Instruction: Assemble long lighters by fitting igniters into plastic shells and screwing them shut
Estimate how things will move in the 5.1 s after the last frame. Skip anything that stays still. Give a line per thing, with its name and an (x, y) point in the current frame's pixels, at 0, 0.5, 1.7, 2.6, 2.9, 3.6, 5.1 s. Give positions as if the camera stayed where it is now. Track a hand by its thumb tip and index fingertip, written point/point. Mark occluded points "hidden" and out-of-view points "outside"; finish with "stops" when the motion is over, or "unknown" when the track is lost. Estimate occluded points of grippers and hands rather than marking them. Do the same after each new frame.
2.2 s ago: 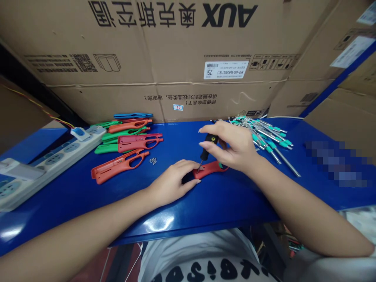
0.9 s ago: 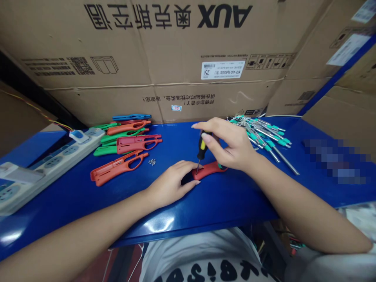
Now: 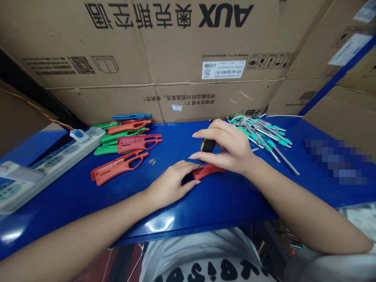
black and yellow screwdriver: (206, 149) (206, 147) (199, 154) (199, 154) (198, 155) (202, 151) (203, 150)
right hand: (194, 159)/(191, 138) (195, 151)/(194, 134) (195, 156)/(187, 147) (203, 146)/(188, 147) (201, 148)/(187, 146) (188, 163)/(200, 145) (192, 159)/(193, 146)

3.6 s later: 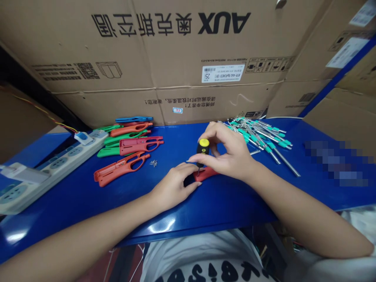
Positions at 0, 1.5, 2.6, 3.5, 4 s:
black and yellow screwdriver: (202, 153) (203, 152) (272, 163) stops
assembled red long lighter: (209, 173) (210, 172) (192, 143) (182, 127) (191, 128)
left hand: (200, 183)/(204, 174) (199, 183)/(204, 174) (180, 145)/(186, 143) (170, 129)/(178, 125) (181, 130)/(187, 127)
right hand: (189, 164)/(200, 147) (192, 160)/(193, 148) (269, 165)/(263, 163) (265, 165)/(261, 163) (264, 165)/(261, 163)

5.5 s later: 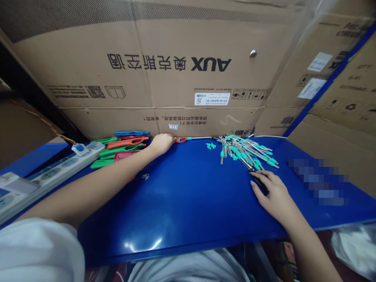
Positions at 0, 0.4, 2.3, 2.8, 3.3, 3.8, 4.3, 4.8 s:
orange-red lighter shell half: hidden hidden (125, 161) (125, 158) (153, 162) (171, 184) (169, 187) (169, 188)
orange-red lighter shell half with green switch: hidden hidden (127, 167) (126, 163) (162, 186) (190, 201) (181, 195) (178, 194)
left hand: (176, 143)/(177, 142) (170, 149)/(170, 141) (118, 171)/(127, 164) (123, 167)/(125, 162) (167, 174)/(167, 167) (184, 177)/(187, 180) (182, 170)/(186, 179) (181, 170)/(190, 179)
right hand: (252, 181)/(249, 174) (253, 180)/(250, 174) (203, 172)/(195, 173) (204, 172)/(196, 174) (193, 175)/(187, 160) (188, 175)/(189, 174) (192, 166)/(196, 171) (194, 164)/(200, 172)

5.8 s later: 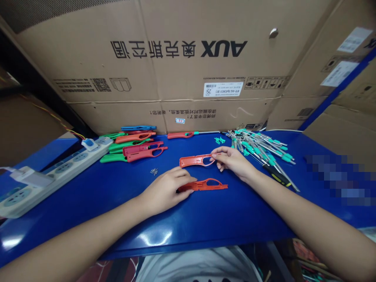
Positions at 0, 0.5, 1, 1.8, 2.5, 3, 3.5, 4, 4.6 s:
metal igniter tube with wires: hidden hidden hidden hidden (248, 136) (245, 141) (240, 145) (250, 135) (258, 131)
left hand: (193, 189)/(199, 182) (193, 189)/(198, 180) (193, 189)/(192, 181) (191, 185)/(190, 181) stops
right hand: (210, 156)/(212, 154) (230, 145)/(233, 149) (228, 147)/(235, 151) (235, 145)/(239, 145) (244, 135)/(246, 136) (237, 141)/(244, 146) (233, 148)/(240, 148) (244, 140)/(248, 138) (251, 131)/(252, 135)

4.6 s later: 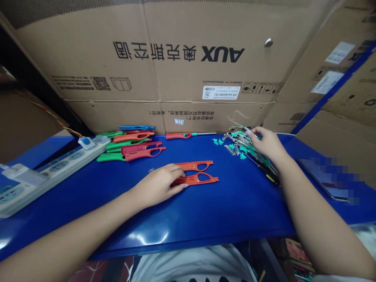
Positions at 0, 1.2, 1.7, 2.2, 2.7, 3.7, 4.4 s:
orange-red lighter shell half: (193, 180) (189, 180) (187, 181) stops
metal igniter tube with wires: (253, 133) (212, 162) (209, 171) (211, 175) (214, 173) (212, 173) (214, 176)
left hand: (186, 184)/(185, 181) (188, 176)/(190, 171) (182, 167)/(174, 170) (185, 171)/(182, 171) (184, 178)/(186, 178) (185, 181)/(184, 185) (183, 179)/(185, 181)
right hand: (247, 133)/(247, 137) (209, 165)/(209, 163) (208, 173)/(202, 172) (211, 178)/(205, 175) (212, 177)/(211, 175) (211, 175)/(206, 177) (209, 180)/(204, 180)

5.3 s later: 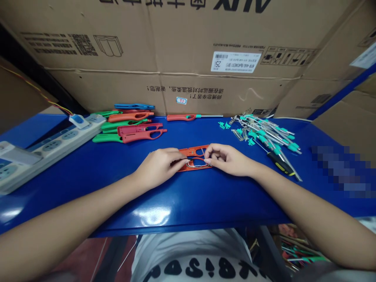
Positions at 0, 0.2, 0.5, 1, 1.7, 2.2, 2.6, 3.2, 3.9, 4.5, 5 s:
left hand: (187, 161)/(188, 162) (187, 159)/(187, 162) (189, 163)/(190, 164) (189, 165)/(188, 167) (190, 164)/(190, 166) (187, 173)/(189, 162) (188, 173)/(193, 162) (191, 173)/(196, 168) (192, 172)/(193, 169) (188, 173)/(197, 168) (190, 172)/(197, 168)
right hand: (204, 161)/(207, 161) (204, 162)/(207, 161) (204, 167)/(207, 164) (203, 167)/(207, 165) (202, 167)/(207, 165) (204, 165)/(206, 164) (204, 166)/(202, 163) (204, 163)/(202, 164) (204, 162)/(201, 163) (204, 171)/(209, 171) (207, 167)/(210, 169)

